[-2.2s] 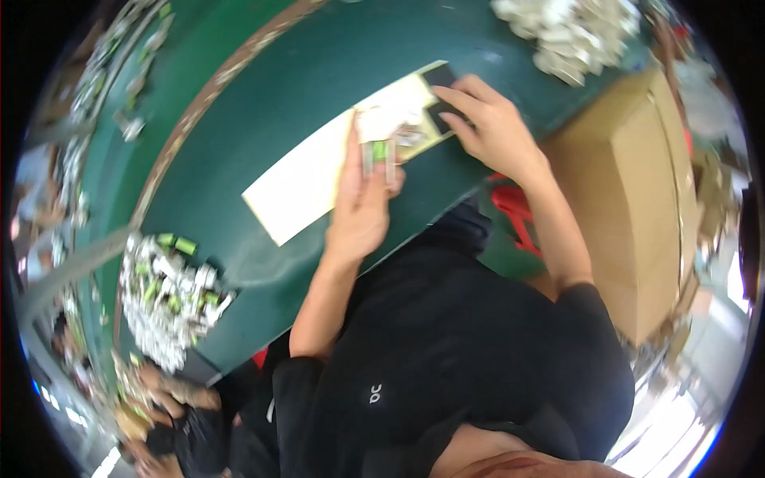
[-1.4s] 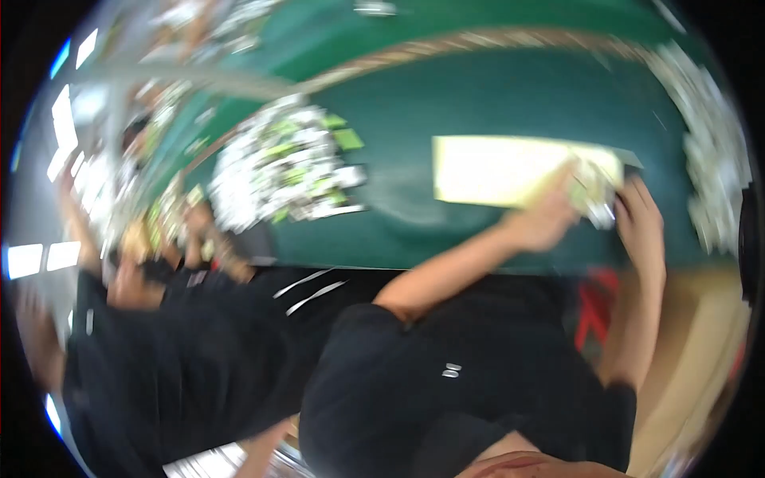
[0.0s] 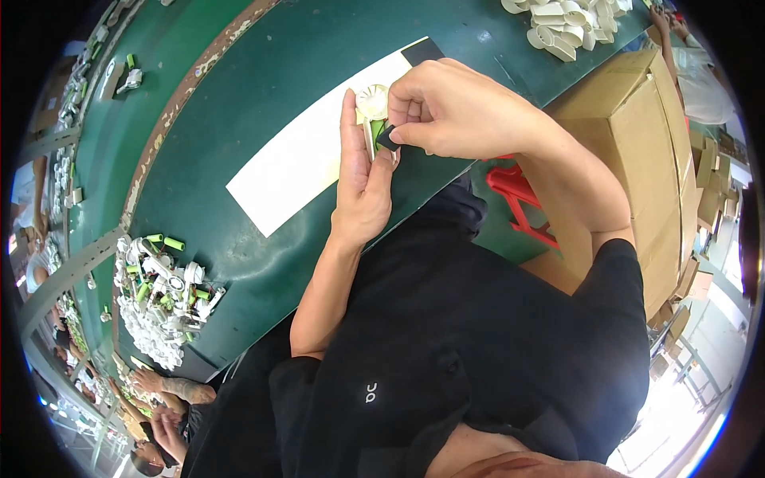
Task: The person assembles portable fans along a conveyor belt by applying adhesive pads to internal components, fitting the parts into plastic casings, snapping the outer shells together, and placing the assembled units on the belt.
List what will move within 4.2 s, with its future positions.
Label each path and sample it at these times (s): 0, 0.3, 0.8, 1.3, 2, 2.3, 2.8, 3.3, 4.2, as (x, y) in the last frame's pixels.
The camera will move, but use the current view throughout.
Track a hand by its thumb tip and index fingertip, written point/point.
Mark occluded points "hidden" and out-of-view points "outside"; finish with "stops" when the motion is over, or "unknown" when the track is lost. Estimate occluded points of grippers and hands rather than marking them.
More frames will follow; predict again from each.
white plastic fan casing: (375, 119) (375, 120) (360, 109) (356, 105) (352, 105) (349, 105) (317, 108) (341, 118) (338, 124)
fan motor assembly with green battery: hidden hidden hidden hidden hidden hidden (345, 93) (366, 107) (387, 127)
black adhesive pad: (388, 137) (388, 137) (375, 135) (373, 133) (349, 128) (339, 126) (324, 123) (343, 131) hidden
left hand: (388, 150)/(349, 90) (391, 151)/(349, 88) (381, 145)/(328, 86) (379, 141)/(326, 92) (369, 139)/(326, 90) (372, 136)/(324, 92) (330, 132)/(288, 92) (340, 137)/(328, 89) (334, 136)/(328, 96)
right hand: (402, 130)/(413, 126) (404, 126)/(413, 122) (384, 125)/(393, 126) (378, 116)/(387, 121) (373, 123)/(381, 125) (372, 126)/(380, 121) (393, 122)/(389, 49) (390, 169)/(367, 69) (394, 134)/(380, 90)

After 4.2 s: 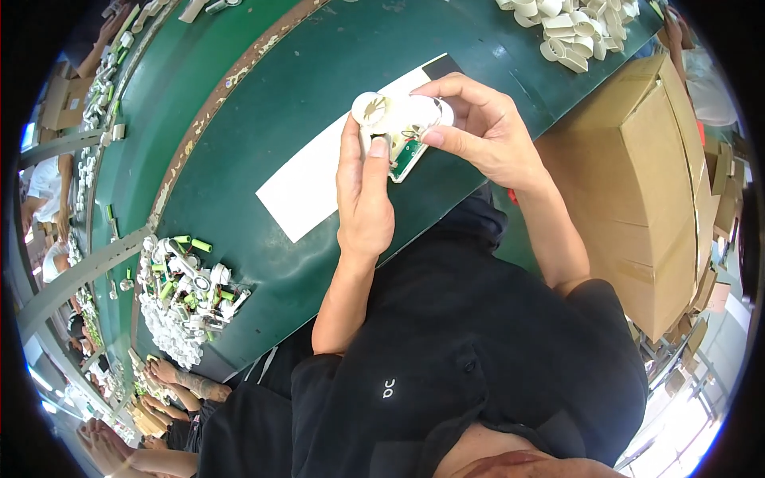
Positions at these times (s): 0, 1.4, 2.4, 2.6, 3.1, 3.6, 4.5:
yellow adhesive pad backing sheet: (335, 164) (335, 164) (335, 164) (335, 164) (335, 164) (335, 164) (370, 158)
white plastic fan casing: (373, 127) (360, 145) (403, 181) (409, 189) (397, 191) (340, 173) (229, 22)
fan motor assembly with green battery: (418, 129) (396, 134) (419, 170) (425, 177) (426, 168) (318, 140) (244, 11)
left hand: (370, 137)/(363, 102) (384, 160)/(356, 107) (417, 194)/(379, 151) (416, 199)/(390, 165) (408, 194)/(380, 155) (320, 177)/(363, 141) (248, 24)/(249, 31)
right hand: (425, 134)/(411, 96) (396, 138)/(368, 101) (415, 94)/(396, 126) (419, 90)/(399, 128) (426, 83)/(396, 138) (490, 58)/(430, 77) (494, 110)/(476, 121)

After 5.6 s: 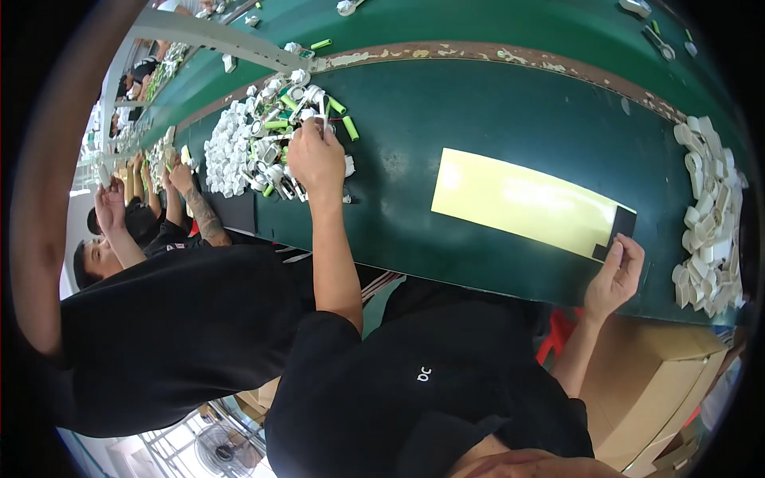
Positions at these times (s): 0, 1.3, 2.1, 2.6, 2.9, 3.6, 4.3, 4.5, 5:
yellow adhesive pad backing sheet: (534, 203) (557, 220) stops
white plastic fan casing: hidden (695, 223) (585, 184) (592, 210) (589, 213) (590, 216) (585, 221) (584, 219) (578, 223)
fan motor assembly with green battery: (320, 119) (642, 321) (659, 297) (612, 260) (615, 257) (617, 250) stops
left hand: (326, 132)/(311, 119) (693, 241)/(691, 204) (579, 154)/(594, 159) (585, 181)/(602, 197) (580, 177)/(603, 200) (591, 228)/(604, 188) (582, 218)/(604, 207) (584, 238)/(597, 188) (575, 233)/(592, 189)
right hand: (619, 245)/(618, 237) (623, 336)/(646, 330) (649, 318)/(666, 295) (604, 283)/(620, 254) (606, 280)/(627, 255) (606, 273)/(628, 247) (608, 268)/(630, 246) (607, 269)/(629, 246) (604, 270)/(624, 243)

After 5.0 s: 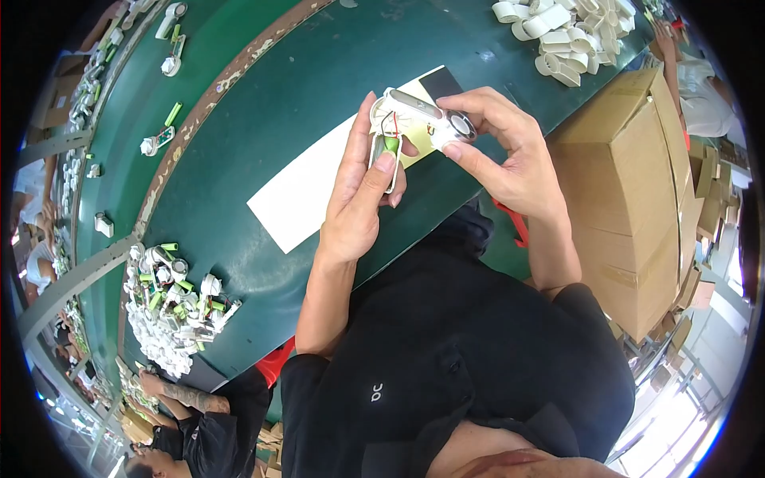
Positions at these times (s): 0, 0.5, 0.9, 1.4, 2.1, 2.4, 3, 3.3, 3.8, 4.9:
yellow adhesive pad backing sheet: (331, 174) (378, 145) (342, 165) (323, 176) (389, 144) (379, 149) (382, 166) stops
white plastic fan casing: (385, 140) (354, 145) (381, 166) (356, 152) (355, 137) (343, 148) (358, 156) (368, 162) (364, 156) (357, 144)
fan motor assembly with green battery: (435, 119) (372, 119) (408, 153) (402, 153) (389, 138) (380, 143) (378, 142) hidden hidden hidden
black adhesive pad: (445, 131) (445, 131) (437, 135) (436, 140) (446, 147) (468, 135) (390, 186) (384, 183) (378, 184) hidden
left hand: (386, 153)/(372, 99) (358, 159)/(353, 118) (384, 177)/(357, 129) (362, 165)/(332, 125) (365, 157)/(325, 113) (349, 160)/(310, 123) (369, 174)/(321, 127) (383, 186)/(330, 126) (383, 189)/(330, 127) (366, 170)/(330, 122)
right hand: (450, 147)/(441, 106) (462, 102)/(455, 77) (451, 142)/(432, 124) (445, 140)/(437, 133) (456, 144)/(461, 140) (472, 138)/(477, 136) (406, 192)/(412, 181) (394, 178)/(406, 174) (385, 172)/(391, 169) (376, 165)/(378, 166)

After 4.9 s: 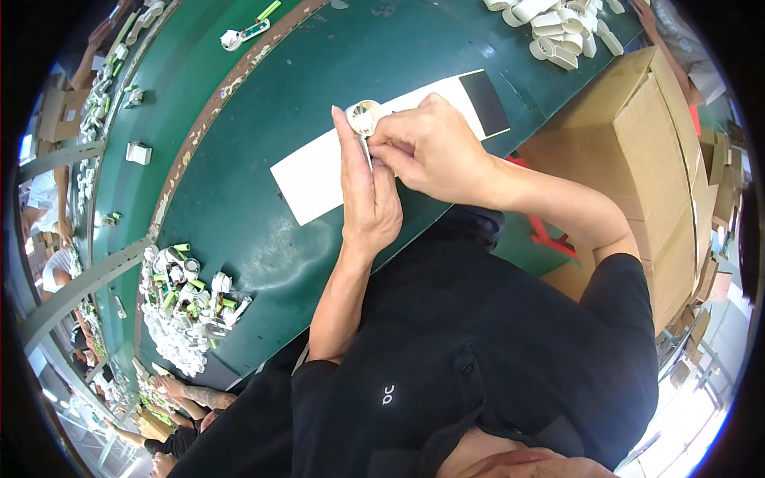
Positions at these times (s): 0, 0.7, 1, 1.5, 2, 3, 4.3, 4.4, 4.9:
white plastic fan casing: (365, 131) (369, 133) (378, 146) (367, 133) (374, 128) (360, 127) (359, 129) (360, 128) (376, 128)
fan motor assembly with green battery: hidden (399, 130) (413, 145) (410, 129) (408, 130) (397, 118) (394, 124) (395, 122) (400, 133)
black adhesive pad: hidden (371, 145) (377, 159) hidden hidden hidden hidden hidden hidden
left hand: (375, 156)/(338, 112) (371, 147)/(337, 98) (379, 156)/(350, 100) (369, 149)/(342, 99) (379, 134)/(356, 95) (378, 134)/(349, 91) (375, 144)/(323, 97) (379, 144)/(328, 95) (390, 144)/(348, 92)
right hand: (383, 148)/(386, 150) (435, 122)/(435, 76) (411, 114)/(394, 151) (427, 135)/(424, 89) (416, 150)/(416, 97) (407, 130)/(405, 88) (403, 121)/(392, 89) (403, 121)/(393, 90) (406, 125)/(390, 95)

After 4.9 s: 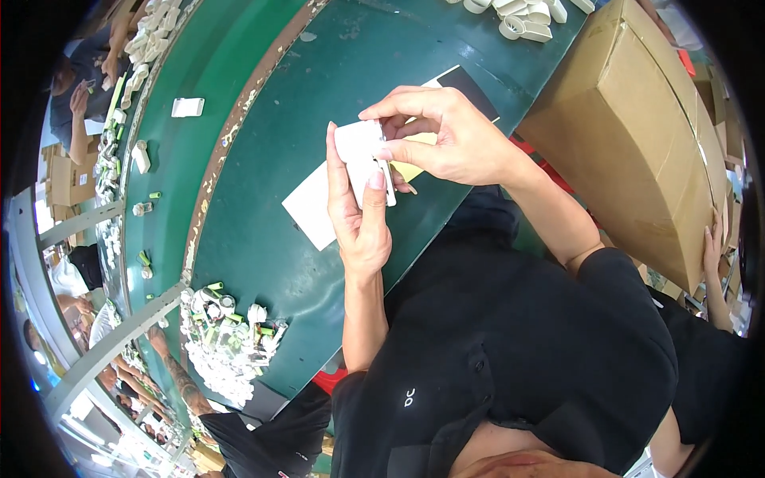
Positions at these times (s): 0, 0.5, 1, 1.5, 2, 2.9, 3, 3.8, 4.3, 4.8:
yellow adhesive pad backing sheet: (400, 155) (400, 155) (400, 155) (400, 155) (390, 152) (390, 160) (389, 163) (399, 167) (381, 161) (376, 175)
white plastic fan casing: (361, 155) (397, 185) (386, 171) (388, 174) (358, 177) (226, 137) (197, 136) (185, 99) (159, 126) (159, 126)
fan motor assembly with green battery: (384, 155) (404, 160) (425, 165) (424, 160) (345, 166) (235, 124) (203, 119) (199, 77) hidden hidden
left hand: (376, 168)/(329, 127) (420, 194)/(383, 140) (414, 185)/(400, 146) (420, 190)/(385, 150) (367, 194)/(381, 151) (249, 141)/(250, 134) (215, 131)/(209, 135) (210, 92)/(199, 98) (239, 114)/(214, 114) (233, 296)/(218, 301)
right hand: (387, 147)/(366, 122) (391, 145)/(395, 147) (404, 95)/(397, 117) (405, 90)/(395, 118) (401, 68)/(387, 82) (448, 107)/(440, 110) (436, 110)/(431, 111) (397, 120)/(397, 119) (368, 131)/(367, 131) (320, 242)/(315, 242)

